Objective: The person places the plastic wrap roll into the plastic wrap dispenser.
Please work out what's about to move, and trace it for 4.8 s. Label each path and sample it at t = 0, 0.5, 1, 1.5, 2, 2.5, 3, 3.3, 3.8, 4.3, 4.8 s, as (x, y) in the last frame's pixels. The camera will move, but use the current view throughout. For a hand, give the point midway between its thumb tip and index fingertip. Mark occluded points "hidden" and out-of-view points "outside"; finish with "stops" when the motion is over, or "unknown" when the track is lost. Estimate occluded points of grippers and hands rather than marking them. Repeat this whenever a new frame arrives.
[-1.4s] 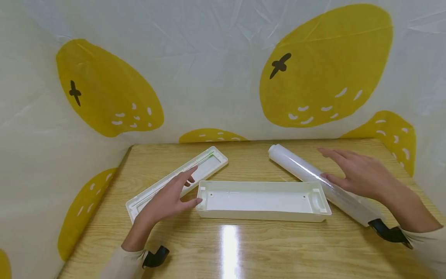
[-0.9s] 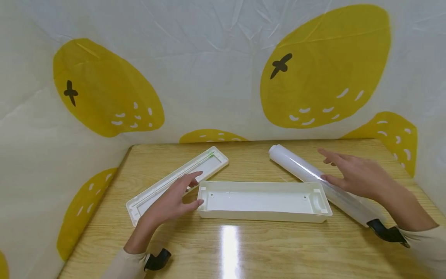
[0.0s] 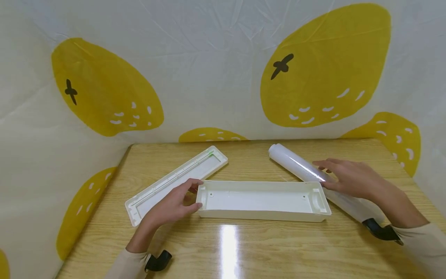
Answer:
right hand: (323, 175) (323, 175) (321, 173) (319, 171) stops

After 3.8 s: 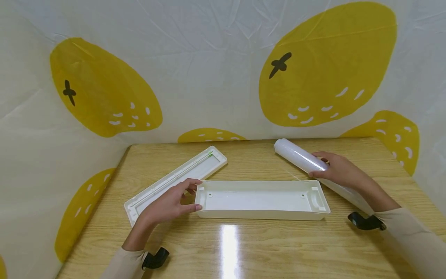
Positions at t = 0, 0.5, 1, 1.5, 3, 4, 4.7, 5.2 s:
plastic wrap roll: (323, 174) (323, 172) (322, 172) (321, 171) (318, 163) (305, 165) (286, 173) (275, 182)
right hand: (314, 166) (315, 166) (317, 167) (317, 167) (311, 161) (291, 165) (274, 176) (263, 183)

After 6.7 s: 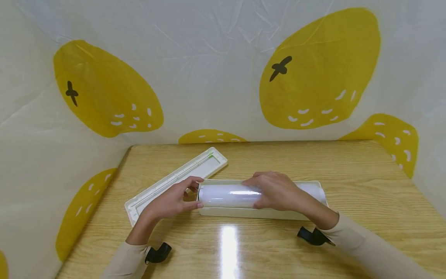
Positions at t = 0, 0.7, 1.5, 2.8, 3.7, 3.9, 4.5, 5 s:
left hand: (208, 194) (207, 193) (207, 194) (207, 195) (206, 193) (206, 193) (206, 193) (200, 187)
right hand: (252, 198) (253, 198) (274, 199) (323, 186) (317, 185) stops

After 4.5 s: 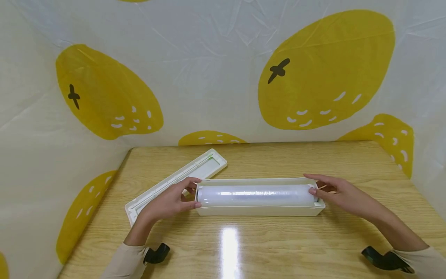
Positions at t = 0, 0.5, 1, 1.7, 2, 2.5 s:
left hand: (205, 194) (200, 188) (187, 180) (170, 181) (169, 184) (167, 186)

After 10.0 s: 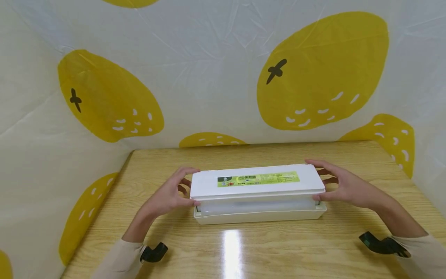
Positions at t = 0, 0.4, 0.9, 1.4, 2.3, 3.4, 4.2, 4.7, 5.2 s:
white dispenser box base: (259, 215) (259, 215) (259, 215) (259, 215) (258, 214) (254, 213) (252, 209) stops
white dispenser lid with green label: (258, 181) (259, 190) (259, 194) (259, 196) (259, 195) (256, 193) (254, 189) stops
left hand: (204, 188) (205, 197) (205, 201) (205, 202) (206, 200) (204, 199) (203, 191) (207, 188) (222, 181)
right hand: (315, 179) (316, 187) (317, 194) (318, 196) (318, 196) (314, 193) (311, 189) (303, 190) (281, 189)

